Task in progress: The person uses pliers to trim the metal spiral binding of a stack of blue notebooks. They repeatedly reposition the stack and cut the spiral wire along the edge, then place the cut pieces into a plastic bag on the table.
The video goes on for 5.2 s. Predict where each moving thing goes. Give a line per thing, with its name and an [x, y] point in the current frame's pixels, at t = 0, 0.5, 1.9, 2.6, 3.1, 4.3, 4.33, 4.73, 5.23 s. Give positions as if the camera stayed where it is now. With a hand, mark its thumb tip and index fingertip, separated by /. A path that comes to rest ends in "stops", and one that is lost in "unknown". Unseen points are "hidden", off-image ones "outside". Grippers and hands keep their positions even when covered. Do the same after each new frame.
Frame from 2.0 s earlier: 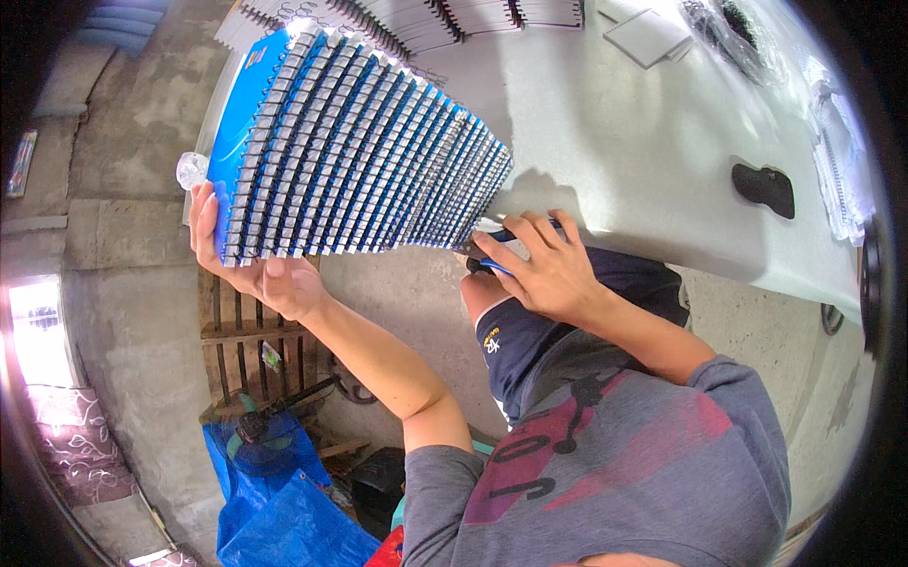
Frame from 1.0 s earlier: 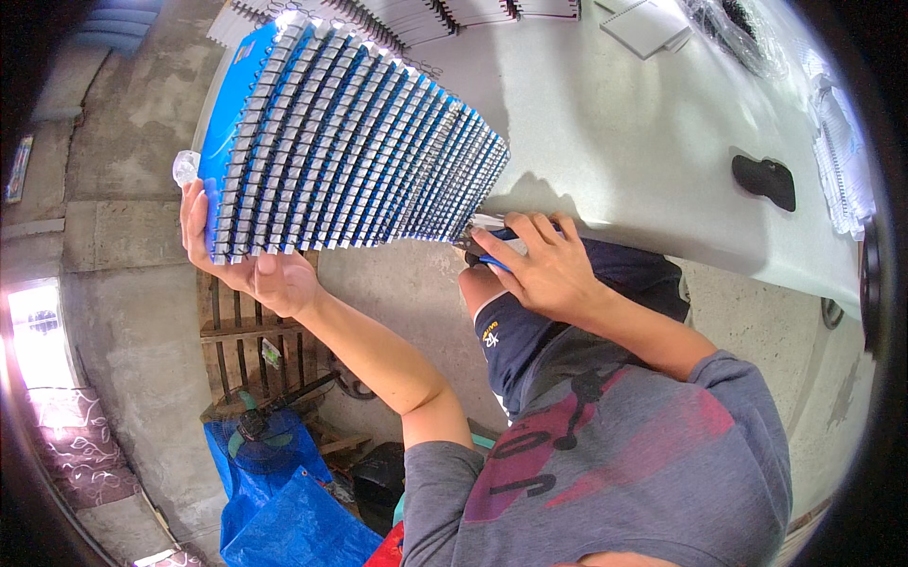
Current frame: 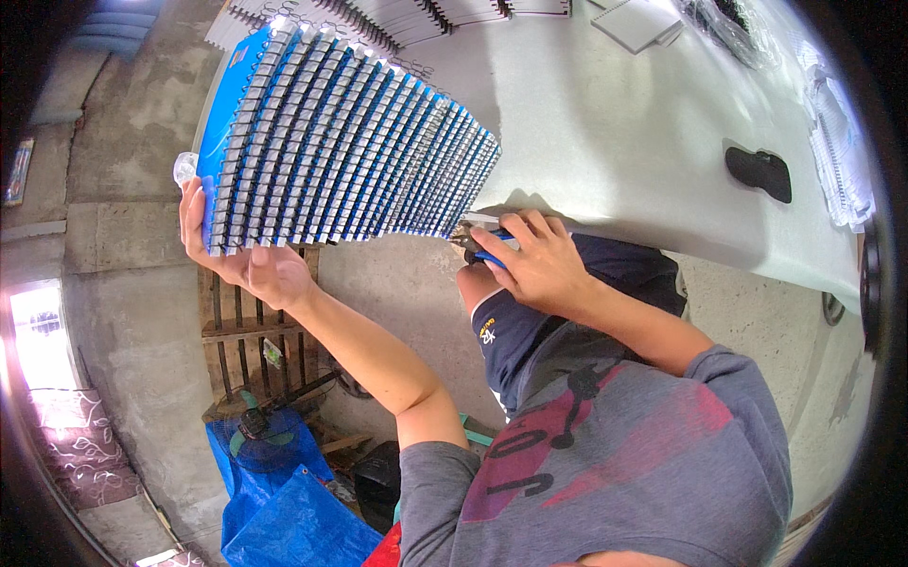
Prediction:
stack of blue spiral notebooks: [338, 147] [333, 149] [326, 152] [348, 144] [346, 155] [341, 141] [345, 144] [392, 112] [434, 85]
blue-handled pliers: [482, 245] [479, 245] [479, 246] [521, 243] [667, 121] [655, 130] stops
left hand: [254, 243]/[189, 195] [254, 241]/[186, 197] [254, 247]/[191, 194] [259, 257]/[199, 191] [257, 213]/[261, 167] [341, 191]/[374, 160] [343, 192]/[375, 161] [368, 186]/[354, 157] [408, 179]/[400, 156]
right hand: [494, 269]/[479, 234] [495, 267]/[477, 231] [495, 264]/[476, 233] [521, 273]/[503, 234] [599, 153]/[609, 106] [414, 110]/[396, 144] [414, 112]/[396, 144] [499, 204]/[493, 142] [461, 214]/[478, 136]

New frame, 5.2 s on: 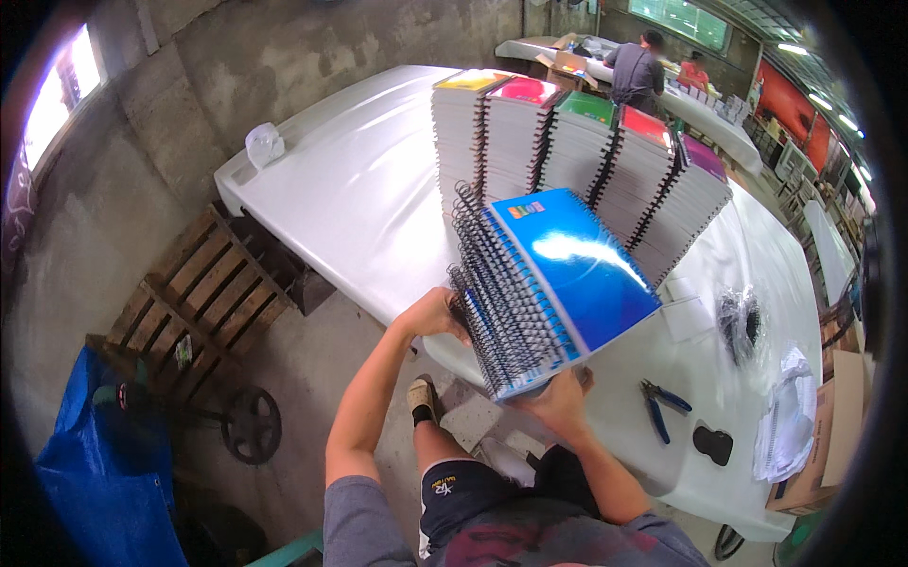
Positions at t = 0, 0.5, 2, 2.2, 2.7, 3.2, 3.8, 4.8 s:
stack of blue spiral notebooks: [546, 295] [546, 296] [563, 298] [559, 296] [541, 294] [573, 299] [543, 303] [576, 303]
left hand: [466, 344]/[471, 320] [467, 374]/[455, 358] [530, 394]/[509, 372] [527, 394]/[510, 377] [496, 394]/[482, 369] [459, 314]/[450, 216] [502, 381]/[464, 284] unknown
right hand: [506, 402]/[545, 350] [542, 397]/[545, 339] [594, 288]/[567, 280] [592, 289]/[565, 281] [593, 289]/[564, 277] [700, 297]/[646, 231] [631, 296]/[579, 265] [667, 321]/[603, 248]

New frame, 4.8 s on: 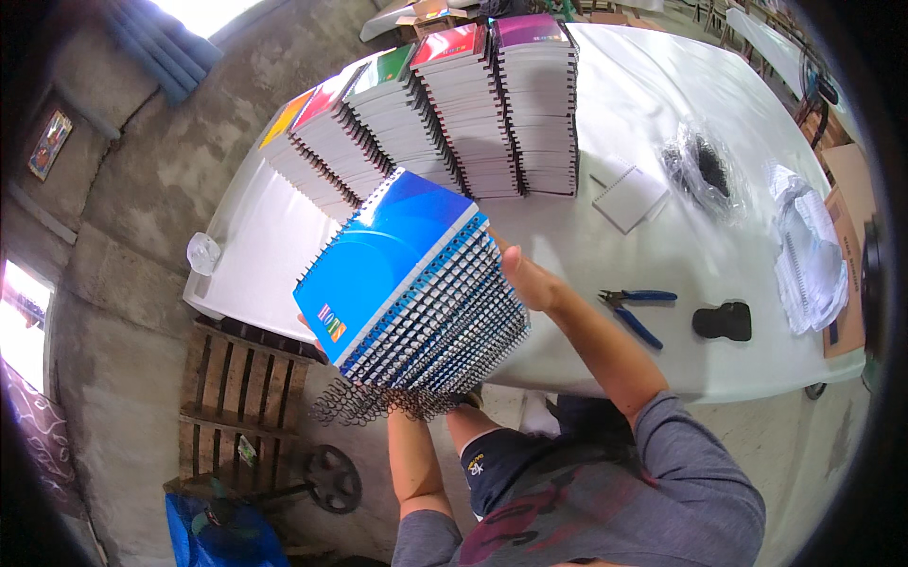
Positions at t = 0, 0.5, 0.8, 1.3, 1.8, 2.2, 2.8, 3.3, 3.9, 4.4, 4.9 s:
blue-handled pliers: [633, 308] [633, 308] [633, 308] [633, 308] [630, 306] [605, 312] [498, 395] [492, 398] [501, 399] [490, 399] [499, 398]
right hand: [524, 254]/[442, 205] [536, 226]/[465, 203] [516, 235]/[462, 223] [512, 239]/[485, 217] [634, 326]/[649, 274] [610, 339]/[611, 297] [521, 408]/[496, 379] [509, 410]/[489, 381] [521, 406]/[499, 381] [507, 407]/[487, 382] [514, 406]/[491, 382]

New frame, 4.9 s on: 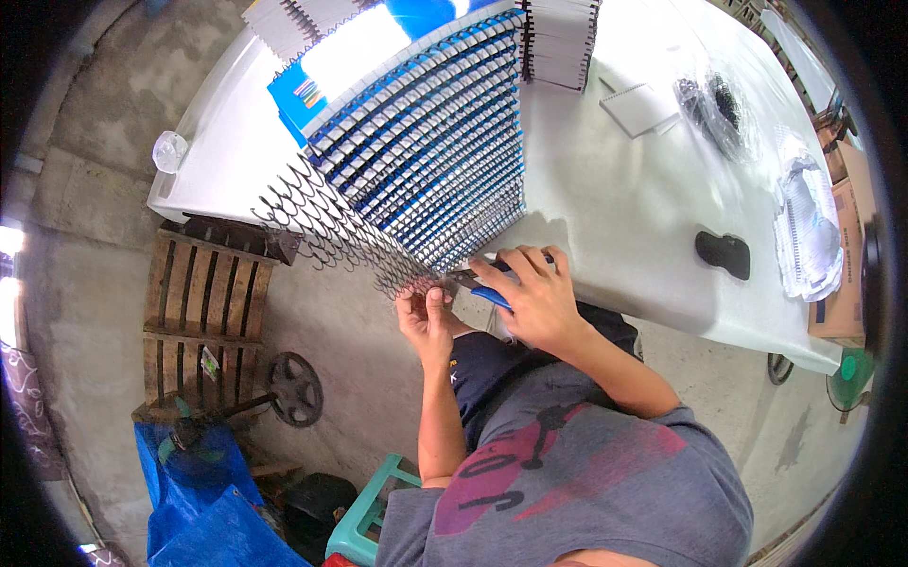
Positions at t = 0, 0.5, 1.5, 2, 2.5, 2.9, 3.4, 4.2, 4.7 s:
left hand: [431, 288]/[425, 282] [434, 291]/[425, 287] [422, 293]/[432, 283] [416, 274]/[420, 277] [420, 277]/[421, 275] [422, 283]/[423, 280] [420, 284]/[421, 279] [418, 285]/[418, 281] [385, 296]/[404, 285]

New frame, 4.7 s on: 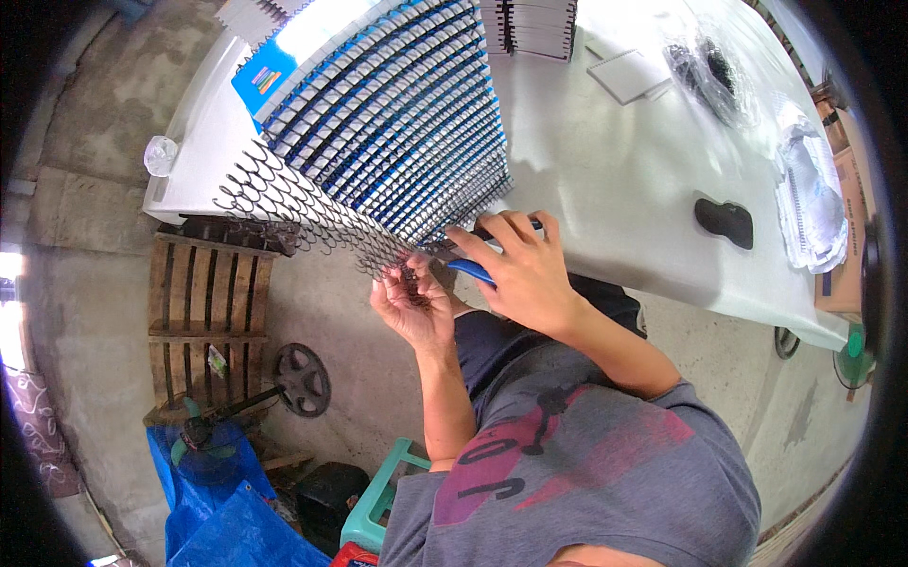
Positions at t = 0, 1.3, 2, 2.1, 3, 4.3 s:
bunch of cut black wire pieces: [411, 288] [405, 282] [413, 288] [416, 288] [385, 277] [390, 281]
left hand: [374, 279]/[393, 267] [399, 262]/[398, 258] [384, 275]/[398, 265] [384, 276]/[396, 264] [391, 258]/[384, 252] [383, 267]/[386, 253]

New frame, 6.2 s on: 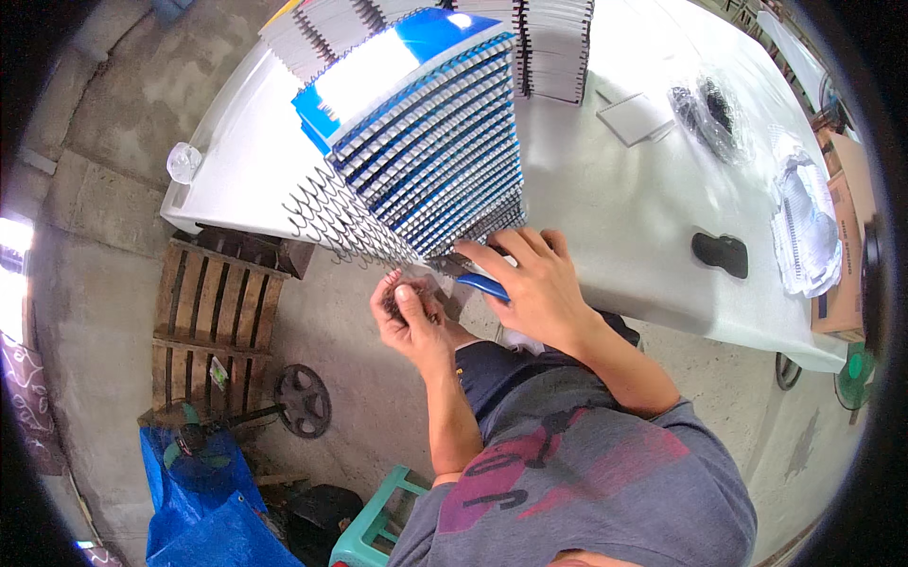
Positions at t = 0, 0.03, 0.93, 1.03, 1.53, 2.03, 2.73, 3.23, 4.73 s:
blue-handled pliers: [477, 275] [482, 275] [716, 293] [757, 241] [768, 111] [795, 104] [797, 118] [800, 204] [473, 263]
bunch of cut black wire pieces: [397, 305] [394, 307] [715, 102] [705, 94] hidden hidden hidden hidden hidden
clear plastic bag of wire scraps: [705, 113] [705, 113] [705, 113] [705, 113] [711, 115] [727, 109] [729, 108] [714, 112] [714, 112]
left hand: [397, 288]/[396, 276] [393, 290]/[392, 278] [713, 74]/[715, 79] [703, 64]/[702, 68] [706, 70]/[708, 69] [712, 84]/[739, 59] [746, 133]/[745, 103] [686, 388]/[720, 352] [403, 255]/[406, 245]
right hand: [493, 292]/[466, 246] [493, 292]/[468, 245] [703, 292]/[725, 259] [747, 237]/[764, 210] [752, 109]/[757, 107] [778, 100]/[784, 98] [780, 112]/[786, 110] [793, 204]/[793, 167] [492, 280]/[472, 231]

